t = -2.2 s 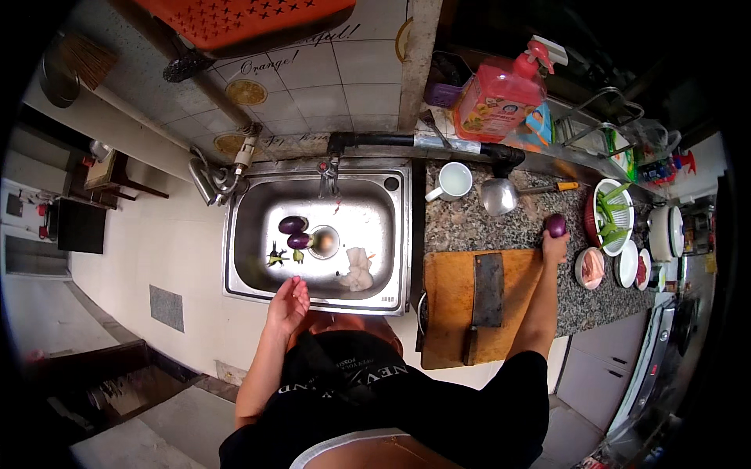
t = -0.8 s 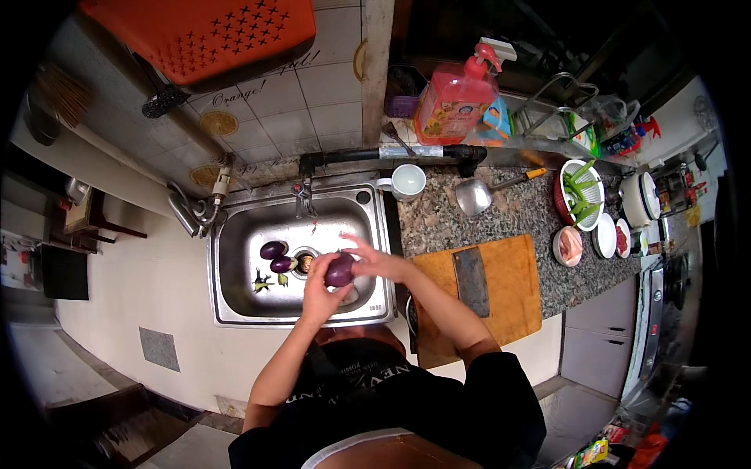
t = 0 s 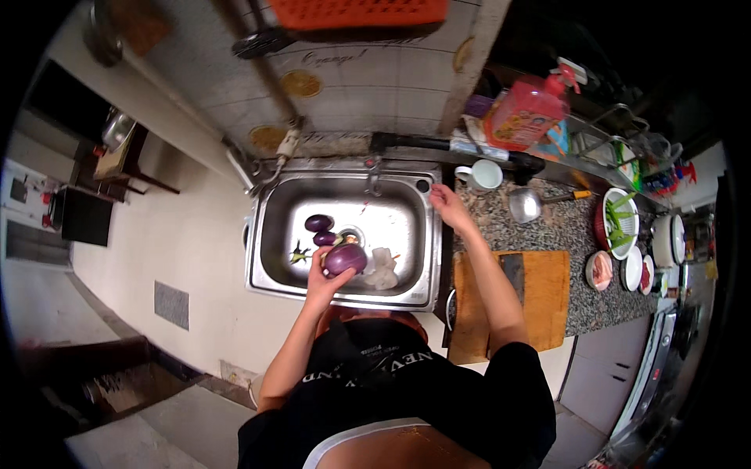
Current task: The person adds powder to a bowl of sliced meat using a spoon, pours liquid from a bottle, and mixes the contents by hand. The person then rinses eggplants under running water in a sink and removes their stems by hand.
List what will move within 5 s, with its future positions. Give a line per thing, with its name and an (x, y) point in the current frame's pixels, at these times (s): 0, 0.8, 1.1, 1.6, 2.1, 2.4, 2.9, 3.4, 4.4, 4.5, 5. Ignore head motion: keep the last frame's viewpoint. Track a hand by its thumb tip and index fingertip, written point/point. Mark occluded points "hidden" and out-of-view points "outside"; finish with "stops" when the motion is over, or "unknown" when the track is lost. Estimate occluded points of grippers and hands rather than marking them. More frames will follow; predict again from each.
purple eggplant: (345, 259) (313, 252) (307, 261) (295, 257) (294, 257) (292, 253) (285, 259) (271, 258) hidden hidden hidden
green eggplant stem: hidden hidden hidden hidden (318, 257) (315, 248) (305, 244) (294, 240) hidden hidden (286, 248)
left hand: (351, 271)/(333, 248) (318, 263)/(318, 242) (314, 261)/(311, 252) (299, 256)/(299, 249) (296, 253)/(304, 246) (297, 266)/(305, 243) (284, 270)/(300, 251) (258, 274)/(292, 238) (296, 249)/(296, 243) (294, 252)/(294, 245) (280, 246)/(278, 240)
right hand: (427, 200)/(429, 187) (322, 265)/(325, 244) (327, 270)/(331, 255) (316, 265)/(320, 255) (312, 266)/(319, 250) (312, 261)/(316, 243) (308, 265)/(312, 253) (301, 247)/(295, 241) (296, 254)/(299, 248) (295, 254)/(298, 248) (289, 241)/(289, 239)

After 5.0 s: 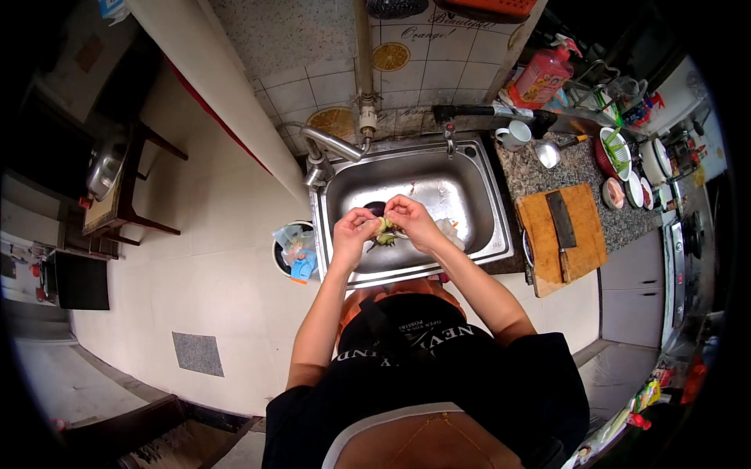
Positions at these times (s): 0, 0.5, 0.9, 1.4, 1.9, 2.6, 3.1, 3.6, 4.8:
green eggplant stem: (384, 224) (351, 221) (376, 223) (363, 232) (364, 234) (354, 220) (371, 222) (381, 223) (379, 225)
left hand: (377, 223)/(372, 218) (348, 223)/(342, 221) (360, 226)/(363, 221) (373, 225)/(374, 220) (381, 233)/(380, 232) (345, 213)/(347, 209) (356, 220)/(354, 208) (377, 233)/(375, 225) (376, 236)/(376, 229)
right hand: (387, 215)/(386, 213) (425, 185)/(427, 182) (400, 203)/(398, 201) (386, 224)/(384, 217) (383, 229)/(379, 226) (429, 189)/(428, 191) (385, 222)/(380, 220) (389, 211)/(384, 210) (386, 221)/(383, 219)

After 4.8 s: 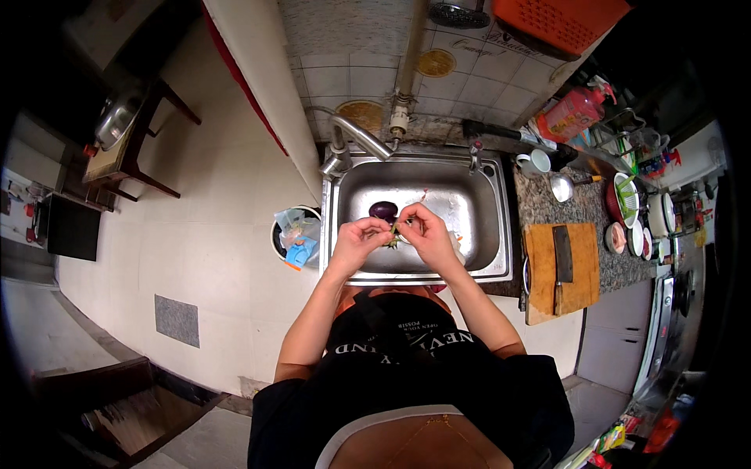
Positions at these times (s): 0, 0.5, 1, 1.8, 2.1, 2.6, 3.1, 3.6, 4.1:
green eggplant stem: (395, 227) (400, 236) (398, 247) (392, 225) (368, 216) (339, 228) hidden hidden hidden
left hand: (390, 237)/(391, 231) (395, 232)/(401, 232) (366, 215)/(372, 218) (385, 213)/(393, 210) (356, 207)/(363, 206) (355, 271)/(358, 271) (339, 283)/(346, 283) (394, 258)/(399, 260) (382, 253)/(379, 248)
right hand: (403, 225)/(400, 222) (406, 230)/(405, 227) (413, 241)/(412, 240) (406, 225)/(404, 222) (425, 216)/(424, 216) (339, 217)/(335, 218) (319, 271)/(305, 257) (442, 354)/(429, 329) (458, 250)/(454, 236)

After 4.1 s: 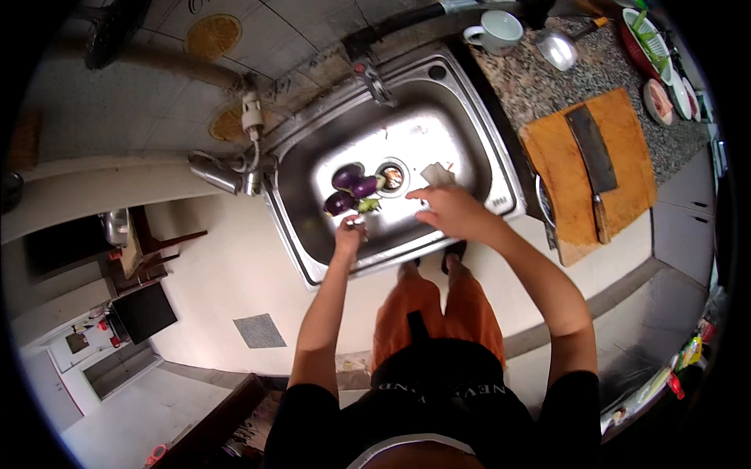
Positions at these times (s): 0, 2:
left hand: (365, 223)/(362, 218) (349, 200)/(343, 187)
right hand: (418, 217)/(408, 199) (351, 208)/(369, 198)

